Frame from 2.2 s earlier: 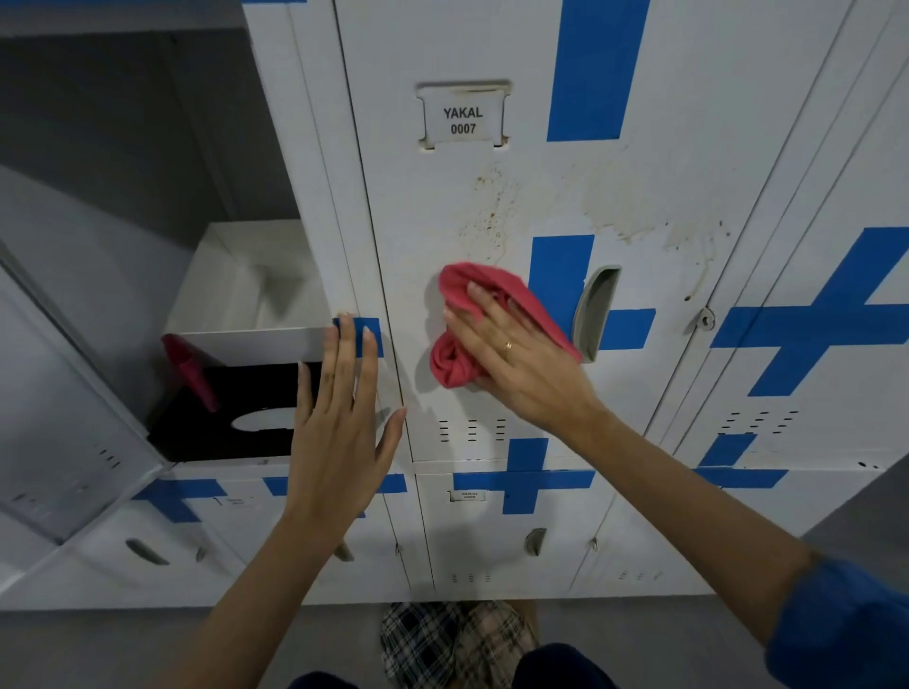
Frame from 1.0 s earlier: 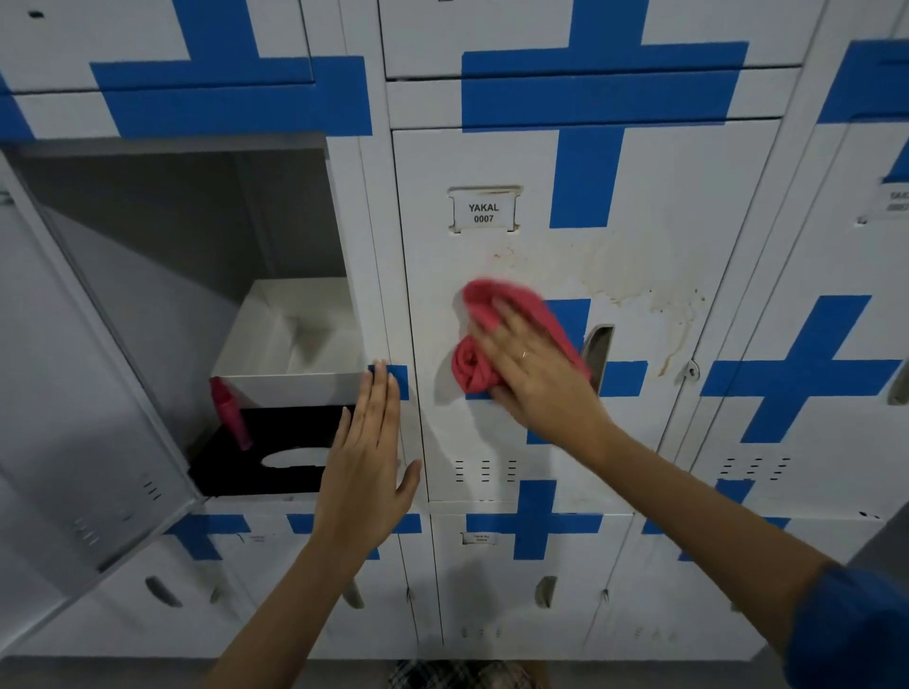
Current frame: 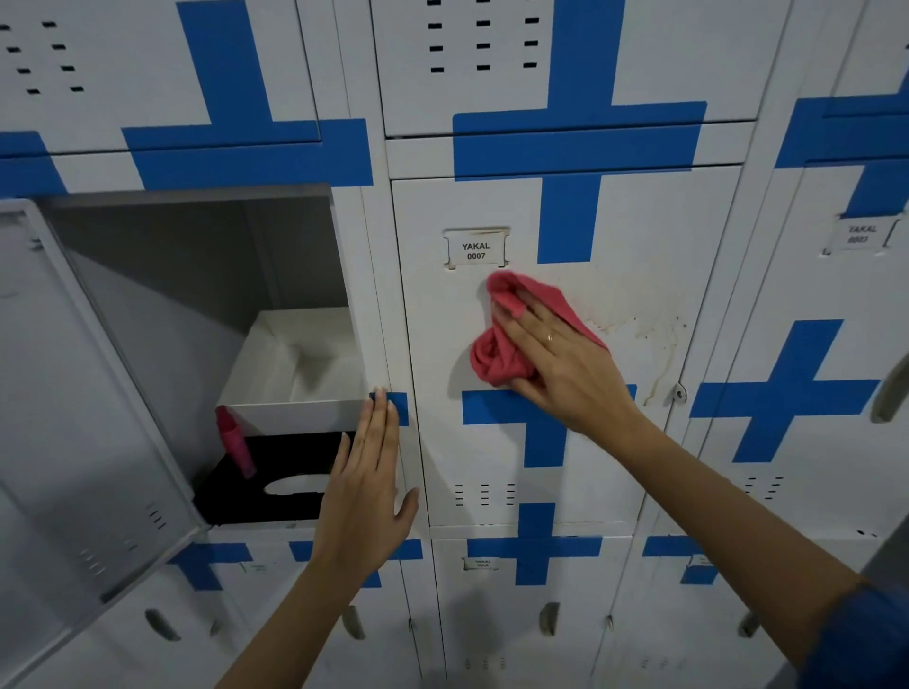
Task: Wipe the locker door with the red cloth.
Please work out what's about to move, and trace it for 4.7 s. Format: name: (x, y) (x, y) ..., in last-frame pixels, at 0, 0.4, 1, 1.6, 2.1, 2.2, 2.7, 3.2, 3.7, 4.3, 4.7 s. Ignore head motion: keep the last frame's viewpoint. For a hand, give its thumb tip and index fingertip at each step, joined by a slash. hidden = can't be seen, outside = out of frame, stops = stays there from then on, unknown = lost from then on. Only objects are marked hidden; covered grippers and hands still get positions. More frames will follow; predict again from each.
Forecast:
red cloth: (525, 327) (546, 334) (548, 312) (589, 329) (607, 345) (625, 329) (647, 322) (629, 389) (623, 417) (596, 458) (615, 468)
right hand: (497, 369)/(502, 301) (521, 373)/(519, 309) (519, 329)/(537, 258) (575, 347)/(583, 281) (598, 364)/(592, 302) (620, 346)/(613, 283) (641, 337)/(657, 267) (617, 377)/(639, 322) (612, 398)/(644, 350) (581, 439)/(606, 382) (597, 462)/(623, 405)

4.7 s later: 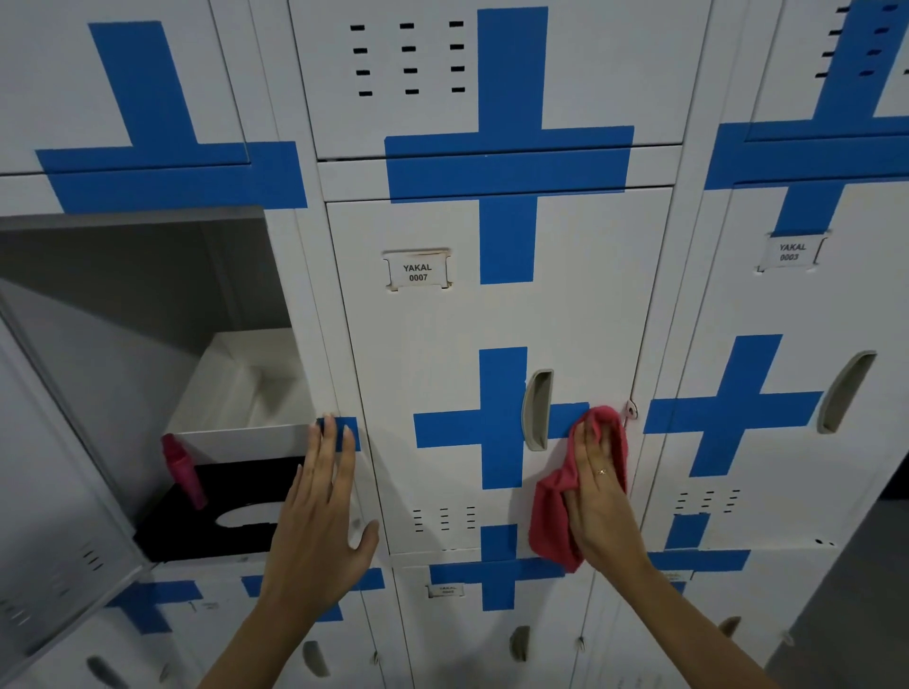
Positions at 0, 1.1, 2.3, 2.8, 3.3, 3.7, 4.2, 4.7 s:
red cloth: (571, 487) (417, 589) (513, 536) (537, 467) (523, 452) (532, 417) (535, 415) (529, 457)
right hand: (555, 481)/(577, 423) (431, 601)/(400, 569) (521, 589)/(502, 480) (525, 436)/(547, 384) (514, 439)/(523, 386) (526, 397)/(550, 344) (529, 392)/(544, 338) (523, 441)/(524, 393)

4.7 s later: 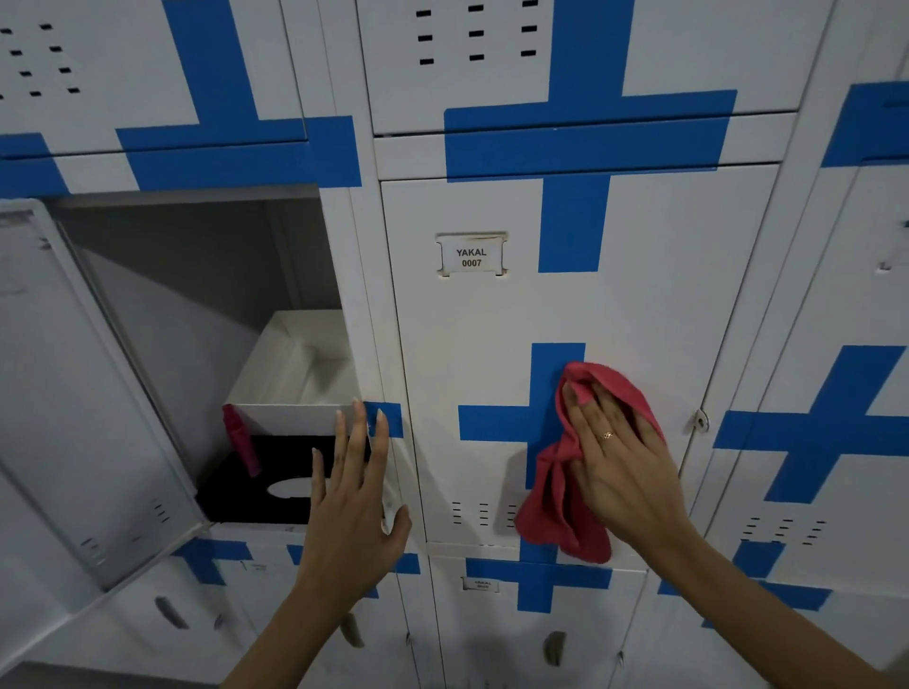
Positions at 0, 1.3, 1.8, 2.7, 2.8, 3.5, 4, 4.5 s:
red cloth: (579, 462) (569, 512) (553, 559) (524, 558) (520, 561) (570, 578) (546, 588) (516, 569)
left hand: (413, 507)/(382, 418) (544, 510)/(535, 457) (543, 500)/(555, 509) (520, 490)/(528, 500) (517, 488)/(527, 497) (550, 550)/(556, 536) (537, 553)/(542, 564) (499, 531)/(502, 544)
right hand: (573, 444)/(578, 393) (554, 488)/(561, 424) (552, 554)/(567, 464) (595, 525)/(579, 526) (591, 529)/(574, 529) (582, 471)/(568, 461) (586, 450)/(592, 441) (570, 518)/(584, 465)

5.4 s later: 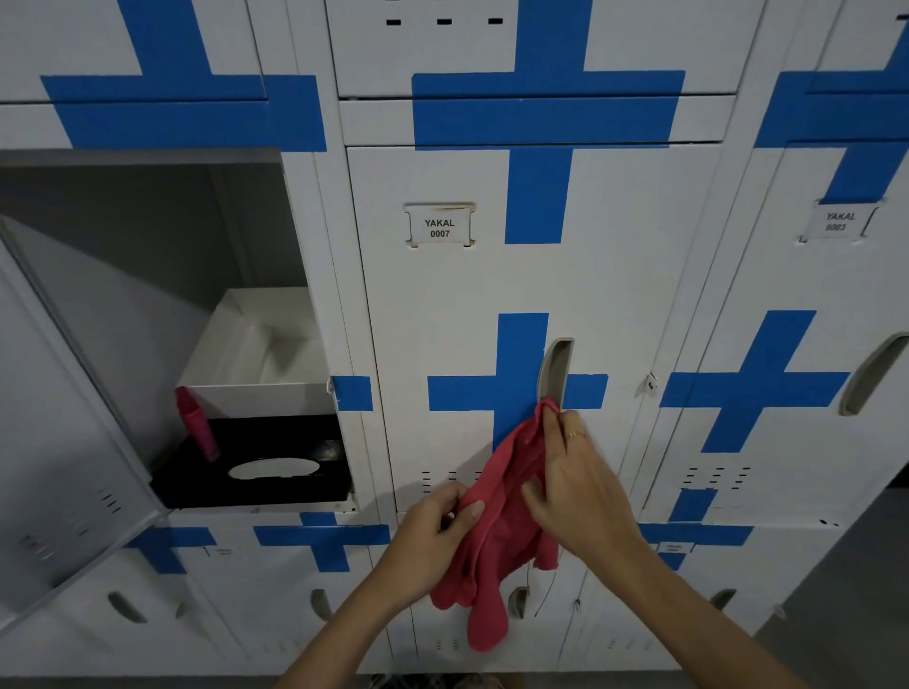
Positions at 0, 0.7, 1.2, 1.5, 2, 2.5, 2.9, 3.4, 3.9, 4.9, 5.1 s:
red cloth: (501, 521) (506, 523) (507, 472) (501, 485) (486, 529) (514, 522) (529, 469) (515, 520) (523, 466) (500, 525) (516, 510)
left hand: (483, 500)/(486, 511) (486, 498)/(486, 513) (487, 466)/(496, 475) (486, 468)/(493, 479) (473, 494)/(481, 505) (488, 499)/(497, 508) (499, 469)/(511, 466) (488, 506)/(497, 507) (486, 471)/(497, 463) (474, 495)/(486, 496) (486, 491)/(497, 489)
right hand: (528, 472)/(545, 412) (540, 462)/(538, 404) (533, 414)/(556, 343) (529, 409)/(548, 359) (528, 469)/(541, 427) (557, 456)/(576, 417) (566, 398)/(581, 357) (558, 457)/(569, 416) (557, 395)/(586, 353) (547, 474)/(566, 451) (555, 458)/(581, 427)

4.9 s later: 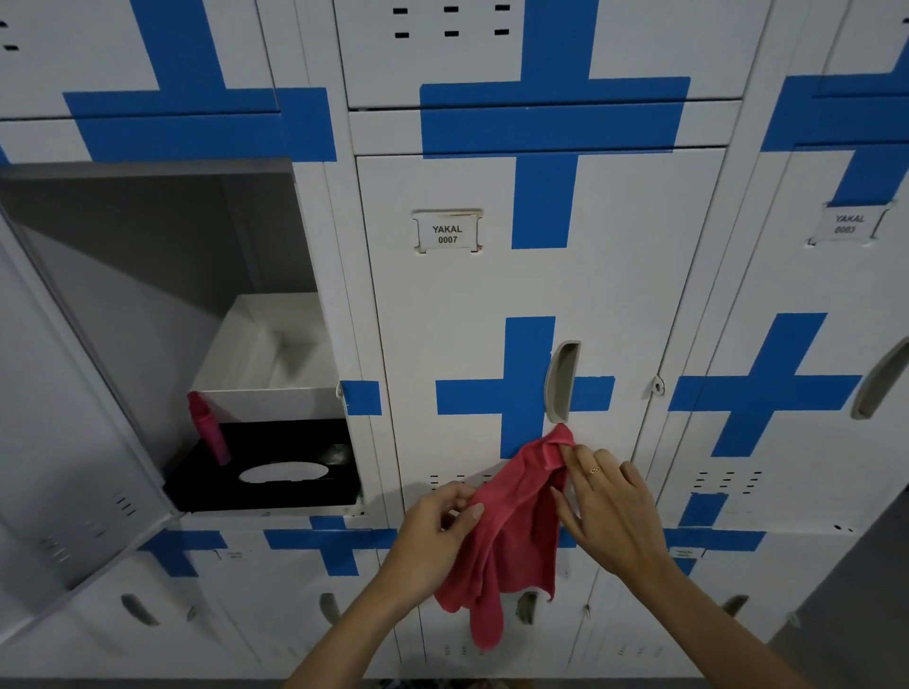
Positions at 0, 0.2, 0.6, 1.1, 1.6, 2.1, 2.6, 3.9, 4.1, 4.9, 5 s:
red cloth: (508, 528) (524, 513) (528, 470) (511, 514) (524, 491) (509, 491) (514, 539) (673, 381) (579, 329) (569, 454) (595, 428)
left hand: (483, 499)/(494, 500) (494, 494)/(506, 493) (502, 466)/(513, 461) (494, 495)/(507, 493) (505, 491)/(514, 486) (489, 492)/(498, 485) (488, 512)/(502, 513) (431, 452)/(413, 417) (415, 445)/(376, 393) (415, 473)/(394, 416) (414, 478)/(392, 416)
right hand: (556, 477)/(574, 455) (563, 462)/(590, 431) (557, 389)/(579, 351) (538, 437)/(564, 424) (550, 410)/(571, 370) (533, 420)/(552, 376) (559, 490)/(570, 450) (644, 379)/(706, 354) (543, 347)/(579, 299) (562, 495)/(548, 440) (576, 458)/(595, 406)

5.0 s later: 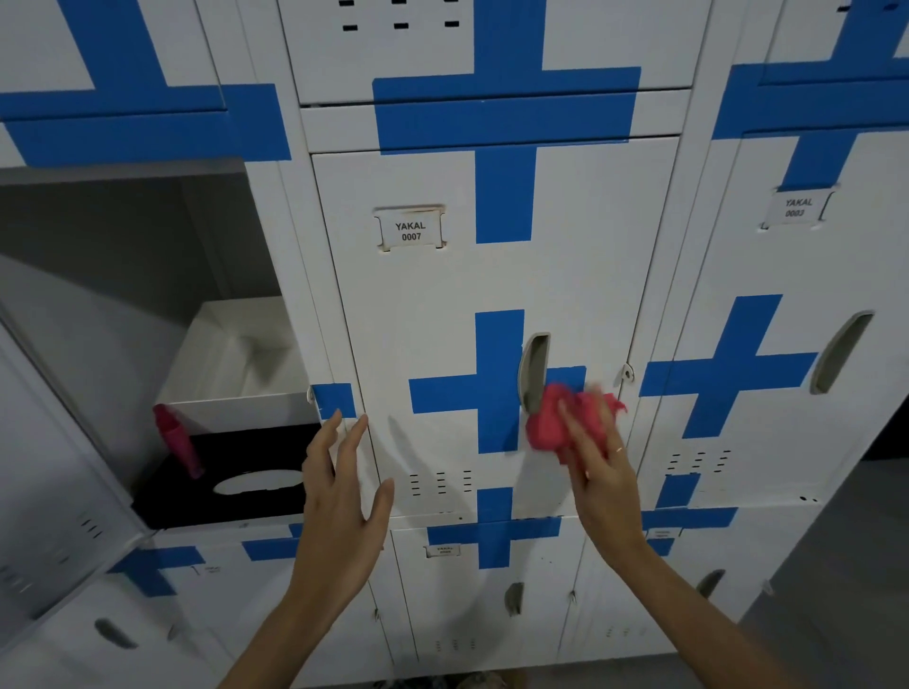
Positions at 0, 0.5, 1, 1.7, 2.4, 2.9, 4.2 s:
red cloth: (570, 418) (512, 362) (563, 465) (546, 417) (534, 465) (575, 505) (501, 472)
left hand: (392, 479)/(366, 418) (403, 479)/(377, 420) (406, 486)/(385, 433) (408, 481)/(382, 425) (397, 483)/(374, 425) (404, 492)/(388, 435) (381, 480)/(347, 412)
right hand: (553, 449)/(568, 396) (485, 376)/(495, 336) (573, 512)/(538, 455) (525, 442)/(529, 385) (525, 424)/(530, 394) (559, 491)/(560, 429) (461, 482)/(507, 436)

